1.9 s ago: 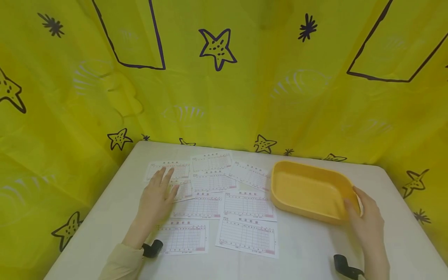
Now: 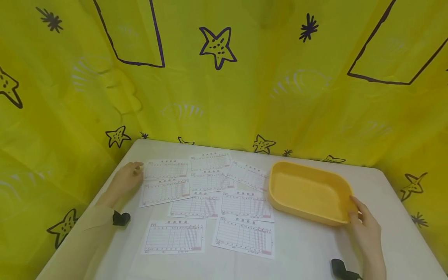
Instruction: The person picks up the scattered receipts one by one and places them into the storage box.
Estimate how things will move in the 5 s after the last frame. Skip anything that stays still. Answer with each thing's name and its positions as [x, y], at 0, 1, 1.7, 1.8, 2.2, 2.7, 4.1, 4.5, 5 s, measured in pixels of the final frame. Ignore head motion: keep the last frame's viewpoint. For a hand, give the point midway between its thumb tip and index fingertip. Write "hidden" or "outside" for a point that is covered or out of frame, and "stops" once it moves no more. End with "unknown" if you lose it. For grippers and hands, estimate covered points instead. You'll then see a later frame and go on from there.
white receipt with red print: [166, 169] [167, 168] [167, 169] [168, 169] [167, 168] [165, 167] [173, 164] [190, 165] [212, 170]
left hand: [144, 169] [152, 163] [153, 163] [152, 163] [151, 164] [146, 161] [149, 161] [165, 161] [187, 165]

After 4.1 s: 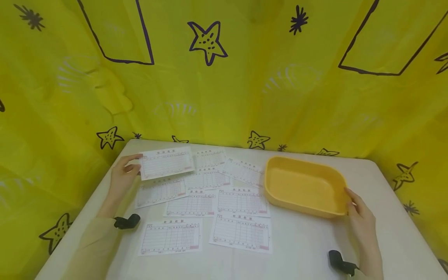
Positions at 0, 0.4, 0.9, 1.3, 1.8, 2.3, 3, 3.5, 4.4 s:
white receipt with red print: [167, 163] [182, 163] [205, 167] [221, 168] [243, 170] [265, 174] [290, 176] [299, 179] [304, 188]
left hand: [142, 161] [159, 160] [181, 163] [198, 164] [220, 165] [242, 166] [268, 165] [282, 166] [291, 169]

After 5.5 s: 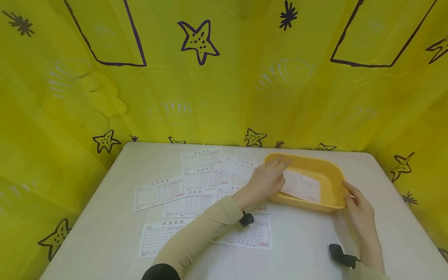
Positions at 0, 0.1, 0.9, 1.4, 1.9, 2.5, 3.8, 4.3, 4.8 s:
left hand: [291, 167] [291, 168] [258, 177] [227, 179] [199, 180] [167, 180] [143, 192] stops

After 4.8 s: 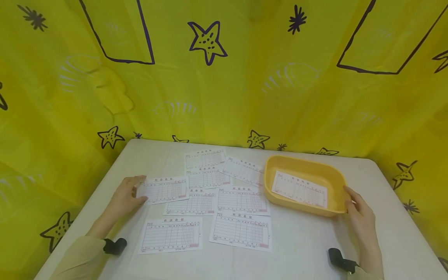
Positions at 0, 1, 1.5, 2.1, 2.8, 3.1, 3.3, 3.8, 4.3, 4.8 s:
white receipt with red print: [163, 191] [173, 185] [180, 179] [189, 172] [208, 167] [214, 168] [219, 168] [234, 168] [254, 165] [274, 169]
left hand: [147, 188] [157, 181] [161, 175] [168, 171] [186, 166] [192, 166] [196, 168] [211, 167] [230, 164] [252, 166]

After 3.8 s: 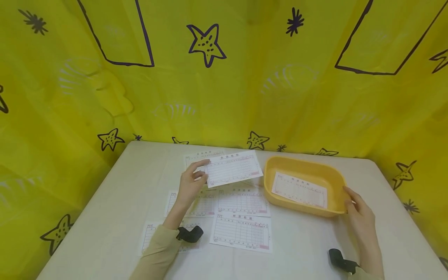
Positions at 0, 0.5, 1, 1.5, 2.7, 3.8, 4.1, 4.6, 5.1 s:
white receipt with red print: [233, 169] [252, 165] [272, 169] [289, 174] [305, 186] [300, 188] stops
left hand: [211, 169] [229, 165] [251, 167] [271, 168] [295, 173] [288, 172] [277, 171] [257, 167] [241, 162]

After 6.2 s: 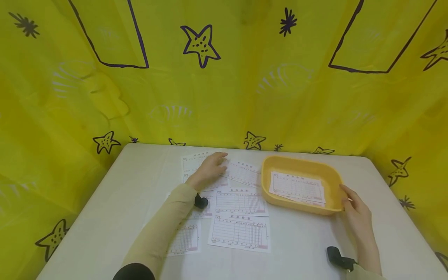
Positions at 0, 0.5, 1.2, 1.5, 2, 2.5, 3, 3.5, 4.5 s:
white receipt with red print: [242, 173] [242, 173] [242, 172] [241, 171] [242, 171] [241, 172] [242, 173] [240, 174] [228, 177]
left hand: [230, 160] [232, 164] [233, 164] [233, 164] [232, 164] [231, 162] [231, 165] [230, 165] [214, 167]

